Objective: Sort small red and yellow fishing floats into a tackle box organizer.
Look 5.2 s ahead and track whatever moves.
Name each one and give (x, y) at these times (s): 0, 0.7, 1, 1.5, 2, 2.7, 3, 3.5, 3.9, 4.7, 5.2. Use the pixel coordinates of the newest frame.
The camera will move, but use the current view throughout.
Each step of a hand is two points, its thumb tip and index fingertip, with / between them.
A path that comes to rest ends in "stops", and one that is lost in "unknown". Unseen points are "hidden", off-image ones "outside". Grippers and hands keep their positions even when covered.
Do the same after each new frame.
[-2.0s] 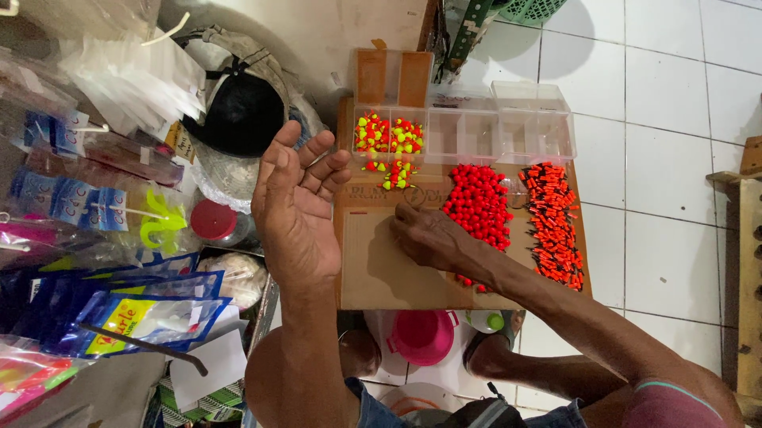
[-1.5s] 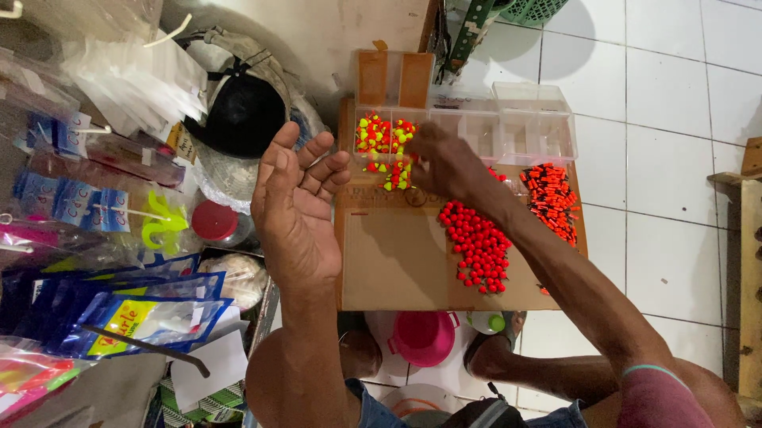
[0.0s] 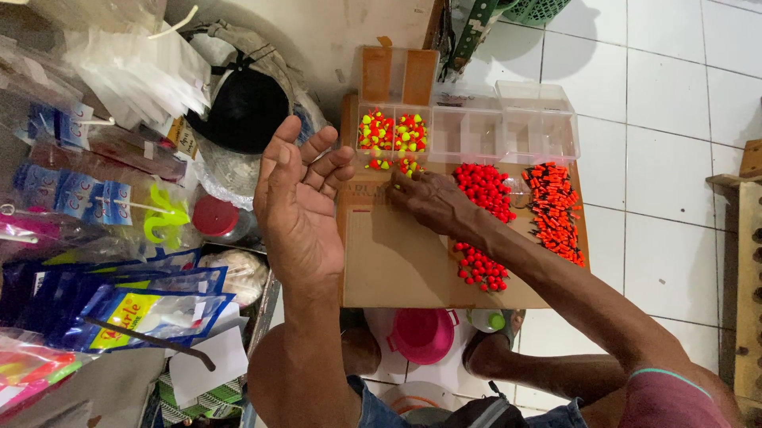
right hand: (411, 204)/(392, 189) (407, 211)/(401, 201) (409, 223)/(394, 204) (410, 188)/(402, 173) (405, 130)/(402, 114) (415, 175)/(413, 162) (416, 175)/(414, 165) (421, 149)/(423, 136) (416, 197)/(397, 173) (410, 196)/(402, 172) (411, 199)/(406, 187)

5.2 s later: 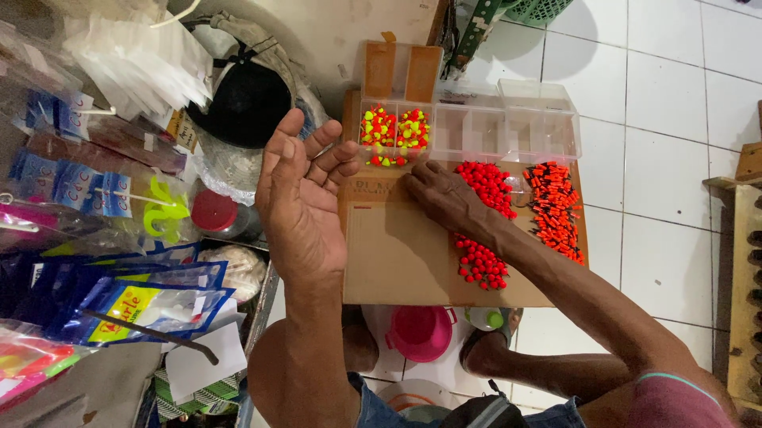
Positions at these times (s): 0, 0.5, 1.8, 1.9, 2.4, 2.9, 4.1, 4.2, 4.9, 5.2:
red and yellow fishing float: (386, 162) (386, 162) hidden hidden hidden hidden (382, 140) (382, 131) hidden hidden
right hand: (414, 196)/(409, 184) (425, 133)/(419, 120) (394, 189)/(377, 168) (389, 192)/(368, 172) (397, 196)/(383, 175) (403, 191)/(391, 167) (395, 152)/(392, 142) (388, 138)/(384, 125) (389, 184)/(384, 166) (384, 190)/(378, 168)

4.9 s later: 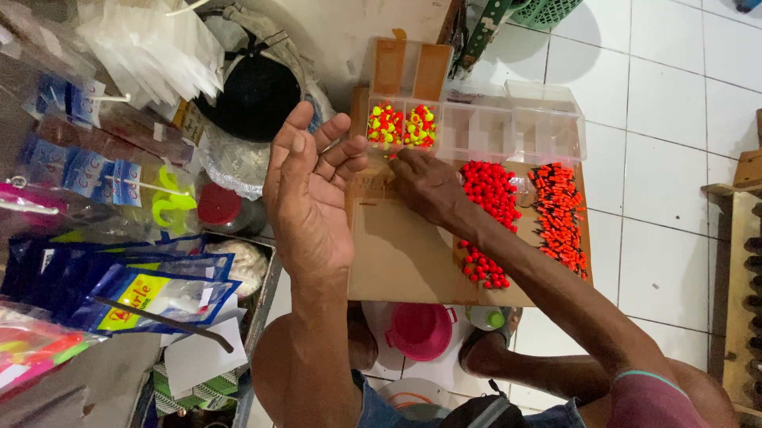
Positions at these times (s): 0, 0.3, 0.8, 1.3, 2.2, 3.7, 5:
left hand: (297, 141)/(307, 106) (301, 141)/(308, 108) (298, 142)/(307, 108) (299, 141)/(306, 108) (301, 144)/(309, 106) (471, 259)/(464, 236) (479, 257)/(470, 242)
right hand: (398, 182)/(394, 165) (393, 188)/(387, 166) (385, 188)/(387, 173) (387, 184)/(389, 172) (453, 135)/(456, 124) (477, 267)/(503, 239) (483, 265)/(496, 246)

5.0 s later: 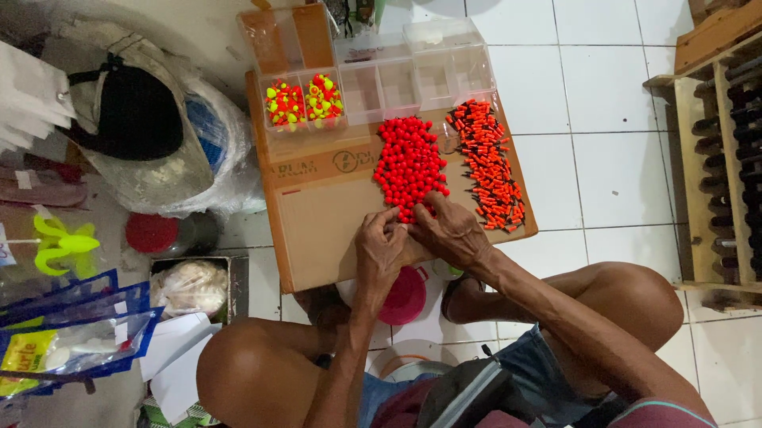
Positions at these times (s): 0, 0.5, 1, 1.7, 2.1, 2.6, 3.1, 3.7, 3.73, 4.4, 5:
bunch of red fishing floats: (408, 216) (408, 216) (411, 214) (414, 211) (418, 211) (426, 215) (424, 214) hidden hidden hidden (387, 89)
left hand: (404, 223)/(396, 210) (402, 224)/(395, 211) (442, 256)/(393, 204) (450, 258)/(397, 208) (451, 253)/(396, 208) (453, 256)/(396, 206) (452, 245)/(400, 200) stops
right hand: (412, 230)/(419, 208) (414, 229)/(419, 208) (413, 229)/(422, 210) (421, 226)/(427, 216) (425, 225)/(420, 213) (422, 208)/(437, 200) (418, 209)/(430, 203) (397, 87)/(410, 88) (392, 79)/(405, 80) (379, 76)/(368, 64) (380, 55)/(383, 52)

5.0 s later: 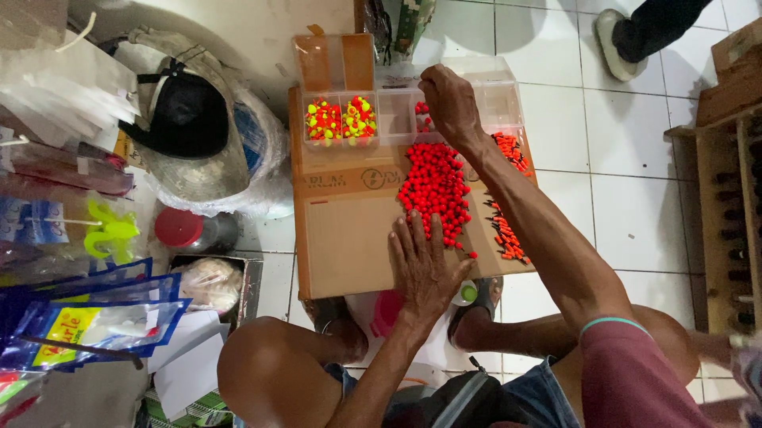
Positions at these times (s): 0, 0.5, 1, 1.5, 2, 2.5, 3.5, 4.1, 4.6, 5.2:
bunch of red fishing floats: hidden hidden hidden hidden (456, 239) (452, 238) (450, 236) (455, 235) (459, 235) (457, 145)
left hand: (472, 263)/(432, 217) (472, 256)/(426, 211) (476, 264)/(428, 211) (463, 252)/(431, 208) (454, 249)/(432, 204) (451, 253)/(430, 203) (448, 245)/(426, 203) (447, 250)/(424, 204) (459, 251)/(423, 205) (476, 259)/(422, 205)
right hand: (423, 82)/(425, 80) (470, 193)/(471, 181) (472, 256)/(475, 235) (459, 249)/(476, 213) (449, 257)/(459, 211) (447, 252)/(445, 222) (449, 246)/(443, 227) (450, 249)/(449, 232) (453, 248)/(450, 229) (453, 160)/(448, 143)

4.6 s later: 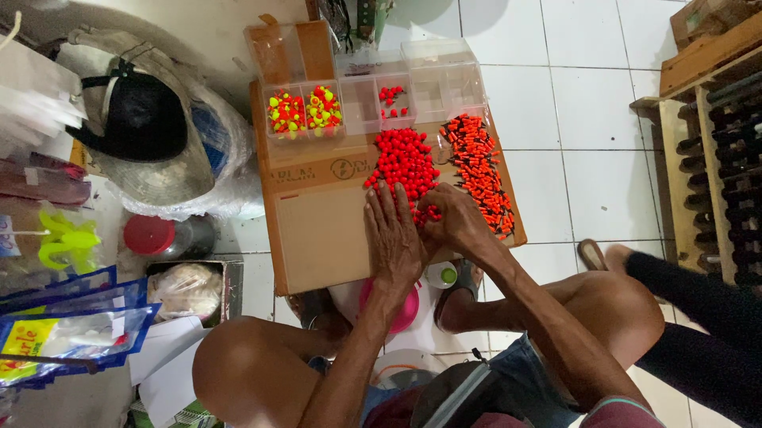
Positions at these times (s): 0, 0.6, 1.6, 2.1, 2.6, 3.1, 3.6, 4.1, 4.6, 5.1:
bunch of red fishing floats: (432, 213) (421, 122) (392, 100) (392, 100) hidden hidden hidden hidden hidden hidden
bunch of red fishing floats: hidden hidden hidden hidden hidden (427, 190) (427, 190) (429, 189) (432, 189) (439, 160)
left hand: (433, 229)/(394, 186) (451, 235)/(393, 185) (449, 232)/(392, 185) (448, 231)/(393, 186) (444, 227)/(394, 185) (437, 223)/(395, 186) stops
right hand: (428, 226)/(423, 208) (420, 138)/(414, 121) (402, 81)/(393, 87) (445, 189)/(437, 155) (425, 206)/(430, 161) (423, 205)/(426, 161) (422, 200)/(423, 168) (424, 203)/(424, 177) (426, 200)/(427, 184) (433, 171)/(433, 164)

